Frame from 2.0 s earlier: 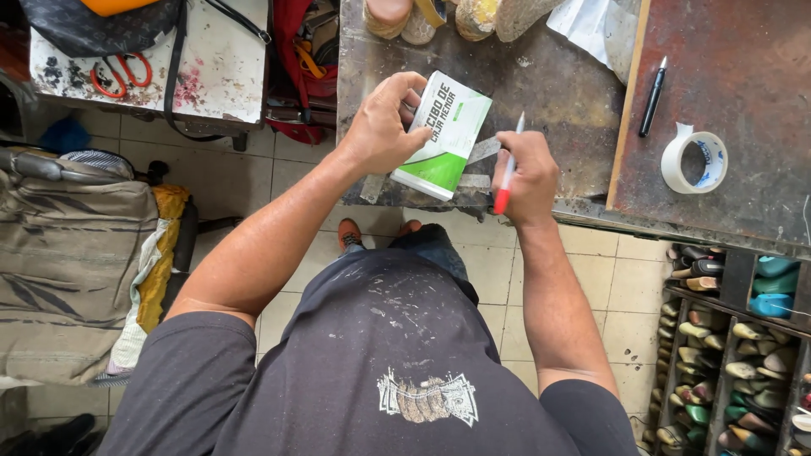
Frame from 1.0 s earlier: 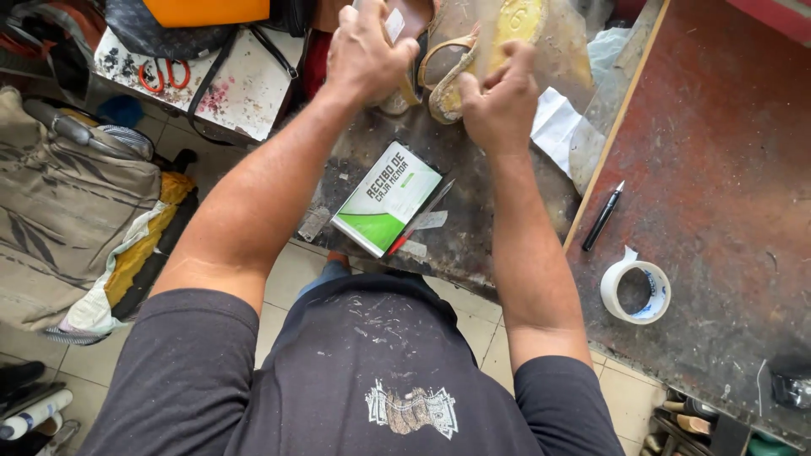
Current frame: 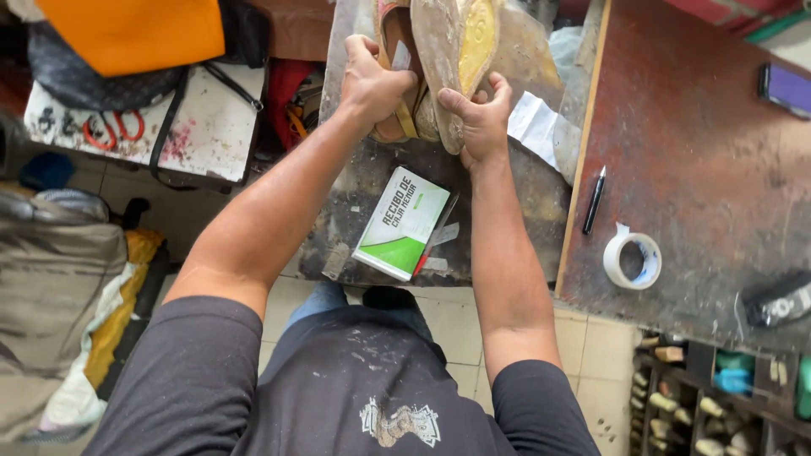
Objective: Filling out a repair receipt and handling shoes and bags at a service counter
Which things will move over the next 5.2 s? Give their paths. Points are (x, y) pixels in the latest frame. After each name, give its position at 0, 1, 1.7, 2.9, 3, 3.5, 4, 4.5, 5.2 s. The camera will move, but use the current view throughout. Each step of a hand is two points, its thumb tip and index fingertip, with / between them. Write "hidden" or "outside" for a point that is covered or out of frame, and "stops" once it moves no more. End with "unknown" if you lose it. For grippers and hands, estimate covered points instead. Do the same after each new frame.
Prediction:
floral wedge sandal with loose sole: (398, 63) (664, 375) (791, 429) outside outside outside outside outside outside
floral wedge sandal with loose sole: (456, 57) outside outside outside outside outside outside outside outside
left hand: (408, 80)/(375, 54) (628, 442)/(658, 407) (788, 452)/(786, 443) outside outside outside outside outside outside
right hand: (444, 94)/(485, 72) outside outside outside outside outside outside outside outside

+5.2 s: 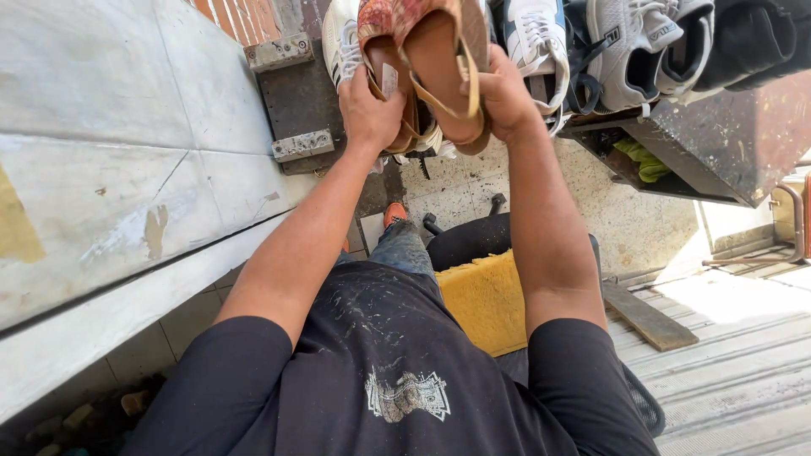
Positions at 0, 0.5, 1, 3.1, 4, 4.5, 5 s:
floral wedge sandal with loose sole: (387, 63) (385, 92) (385, 92) hidden hidden hidden hidden
floral wedge sandal with loose sole: (444, 63) (434, 61) (425, 168) hidden hidden hidden hidden
left hand: (392, 91)/(378, 82) (352, 244)/(345, 225) (291, 332)/(281, 310) outside outside outside outside
right hand: (462, 91)/(458, 65) (452, 104)/(481, 47) (302, 350)/(286, 333) unknown

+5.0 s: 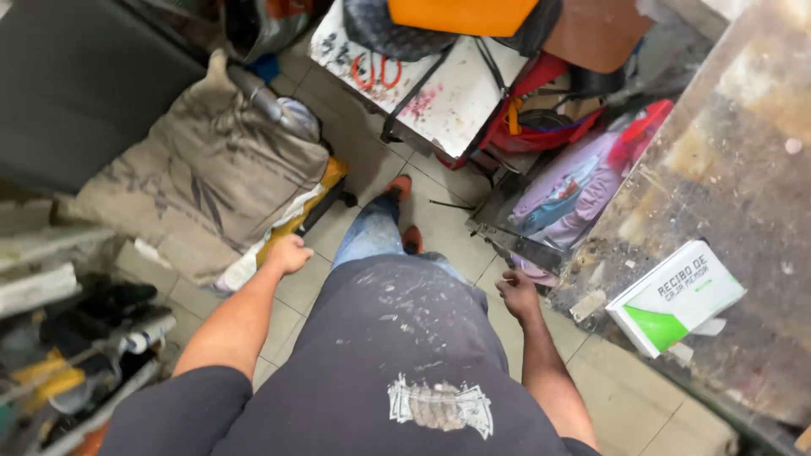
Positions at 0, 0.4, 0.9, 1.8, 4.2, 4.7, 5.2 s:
left hand: (314, 251)/(306, 242) (360, 146)/(360, 138) (346, 145)/(347, 139) (365, 127)/(362, 128) (335, 40)/(342, 39) (341, 45)/(348, 43) (335, 40)/(344, 40)
right hand: (497, 282)/(502, 274) (471, 318)/(474, 317) (436, 287)/(443, 289) (380, 201)/(389, 202) unknown

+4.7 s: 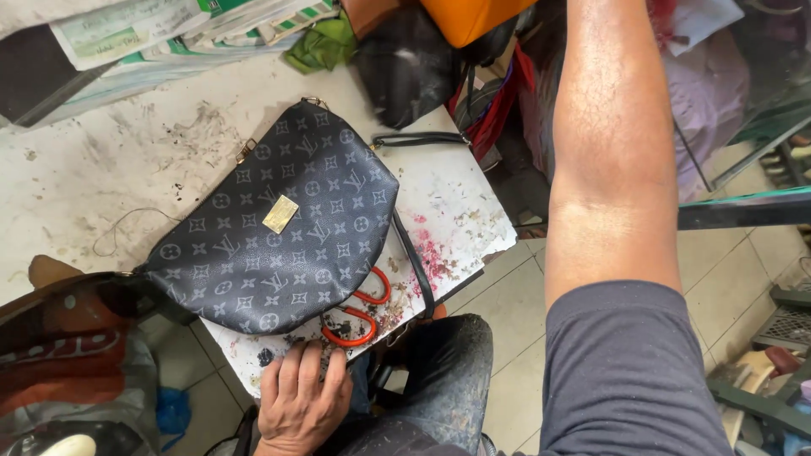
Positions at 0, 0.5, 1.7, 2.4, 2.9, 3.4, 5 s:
dark monogram handbag with strap: (279, 225) (279, 225) (350, 331) outside (438, 408) (458, 414) (405, 404)

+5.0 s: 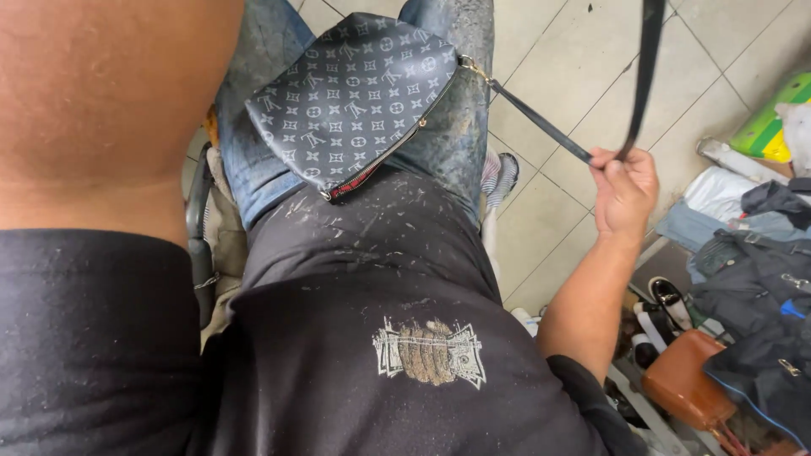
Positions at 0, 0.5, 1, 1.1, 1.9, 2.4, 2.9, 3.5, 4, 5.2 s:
dark monogram handbag with strap: (355, 104) (384, 131) (388, 135) (388, 135) (357, 137) (353, 130) (361, 131) (349, 137) (343, 122) (338, 120)
right hand: (606, 163)/(614, 155) (672, 75)/(730, 41) (590, 203)/(587, 203) (560, 204)/(580, 217) (455, 160)/(476, 82) (500, 129)/(509, 105) (483, 112)/(481, 91) (445, 118)/(446, 78) (435, 112)/(437, 93) (408, 114)/(412, 106)

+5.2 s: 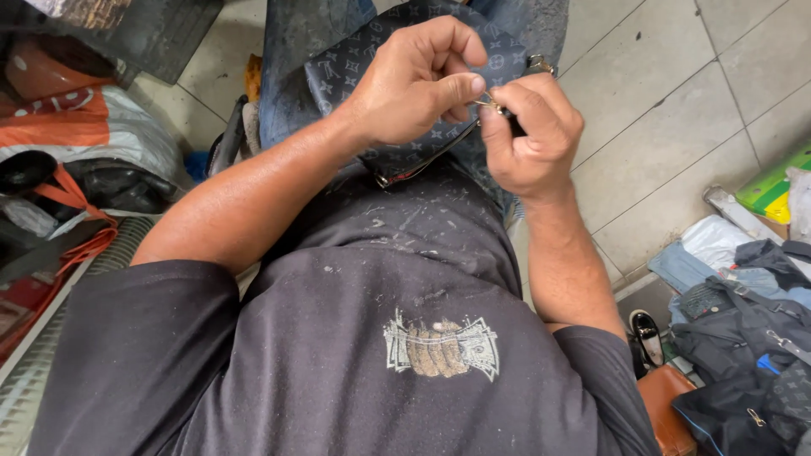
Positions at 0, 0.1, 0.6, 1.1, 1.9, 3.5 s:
dark monogram handbag with strap: (412, 95) (420, 94) (427, 85) (429, 75) (431, 74) (469, 42)
left hand: (479, 90)/(474, 67) (425, 125)/(447, 96) (417, 157)/(426, 128) (455, 149)/(457, 124) (467, 132)/(472, 123) (415, 117)/(420, 124)
right hand: (489, 104)/(494, 96) (499, 112)/(501, 105) (496, 158)/(499, 153) (466, 158)/(467, 153) (494, 148)/(500, 151) (760, 298)/(775, 222)

